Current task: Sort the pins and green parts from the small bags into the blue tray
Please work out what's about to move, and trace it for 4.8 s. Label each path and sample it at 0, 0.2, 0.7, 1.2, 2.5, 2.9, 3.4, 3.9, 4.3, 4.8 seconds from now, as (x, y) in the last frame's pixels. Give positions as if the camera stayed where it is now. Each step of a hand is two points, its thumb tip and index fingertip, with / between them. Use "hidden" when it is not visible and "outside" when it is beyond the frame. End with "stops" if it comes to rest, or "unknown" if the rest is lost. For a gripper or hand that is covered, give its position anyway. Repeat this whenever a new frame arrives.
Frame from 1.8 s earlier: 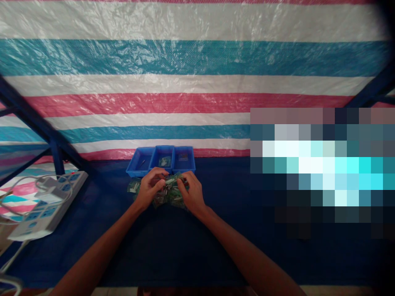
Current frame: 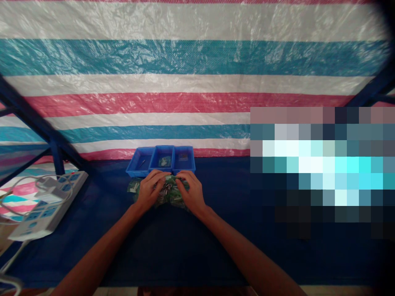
small clear bag with green part: (171, 180) (171, 180) (172, 180) (172, 179) (171, 181) (170, 178) (163, 157) stops
left hand: (165, 179)/(171, 175) (165, 178)/(167, 175) (167, 179)/(167, 177) (168, 183)/(167, 186) (171, 182)/(171, 181) (167, 178)/(166, 180) (160, 157)/(158, 154) (167, 174)/(165, 175) (169, 187)/(166, 186) (169, 185)/(166, 185)

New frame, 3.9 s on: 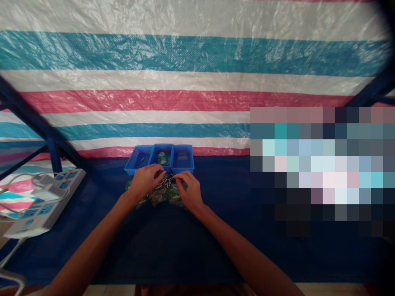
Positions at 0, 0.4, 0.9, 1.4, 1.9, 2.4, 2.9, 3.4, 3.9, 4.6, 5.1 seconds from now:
left hand: (165, 173)/(163, 174) (168, 185)/(164, 184) (167, 184)/(164, 183) (166, 182)/(163, 183) (165, 184)/(161, 184) (163, 184)/(161, 184) (163, 183)/(162, 184) (159, 176)/(160, 176) (160, 178)/(164, 176) (159, 180)/(165, 180) (159, 179)/(163, 176)

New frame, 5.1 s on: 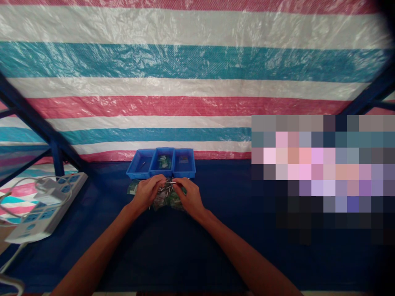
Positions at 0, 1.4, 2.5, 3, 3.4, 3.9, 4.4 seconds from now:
left hand: (162, 183)/(165, 180) (165, 182)/(164, 185) (166, 182)/(166, 185) (164, 181)/(163, 190) (168, 184)/(168, 183) (163, 181)/(163, 184) (162, 179)/(162, 181)

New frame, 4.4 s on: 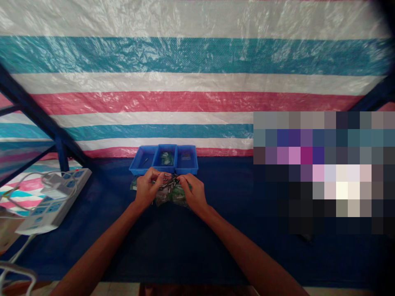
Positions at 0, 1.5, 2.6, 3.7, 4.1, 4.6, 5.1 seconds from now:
left hand: (164, 175)/(165, 177) (170, 180)/(171, 177) (170, 179)/(168, 182) (169, 176)/(162, 181) stops
right hand: (182, 179)/(176, 181) (178, 183)/(174, 179) (181, 180)/(178, 181) (180, 181)/(177, 181) (182, 180)/(177, 180) (180, 182)/(175, 180) (176, 184)/(173, 185)

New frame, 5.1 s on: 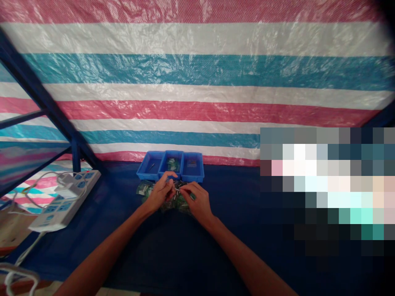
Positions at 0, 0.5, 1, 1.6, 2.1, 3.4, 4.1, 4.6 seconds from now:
left hand: (174, 180)/(177, 178) (177, 183)/(173, 177) (178, 185)/(173, 179) (178, 186)/(178, 183) (175, 181)/(174, 182) (174, 190)/(173, 189) (171, 185)/(171, 186) (172, 185)/(172, 187)
right hand: (183, 191)/(180, 191) (184, 191)/(181, 190) (182, 190)/(180, 191) (187, 188)/(184, 188) (190, 186)/(184, 185) (184, 192)/(181, 190) (181, 204)/(186, 195) (187, 191)/(186, 192)

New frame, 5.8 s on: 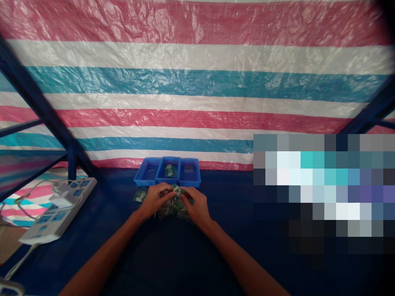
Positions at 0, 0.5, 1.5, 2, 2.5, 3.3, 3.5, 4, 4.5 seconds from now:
left hand: (175, 193)/(174, 194) (171, 187)/(167, 179) (173, 190)/(171, 194) (174, 192)/(171, 195) (175, 190)/(173, 177) (174, 190)/(172, 180) (175, 190)/(173, 186) (176, 192)/(176, 190) (172, 186)/(174, 194)

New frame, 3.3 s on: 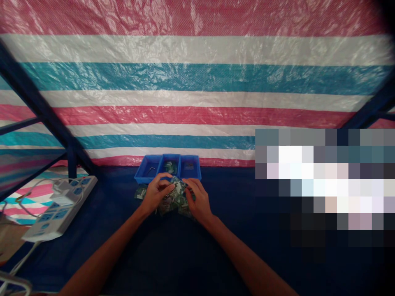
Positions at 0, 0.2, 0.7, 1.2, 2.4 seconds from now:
small clear bag with green part: (178, 188) (177, 189) (178, 190) (176, 192) (172, 166)
left hand: (175, 187)/(172, 178) (175, 187)/(173, 183) (176, 189)/(176, 187) (173, 183)/(174, 191) (169, 196)/(173, 178)
right hand: (189, 191)/(182, 182) (186, 192)/(181, 186) (186, 190)/(181, 186) (184, 192)/(180, 190) (187, 189)/(186, 185)

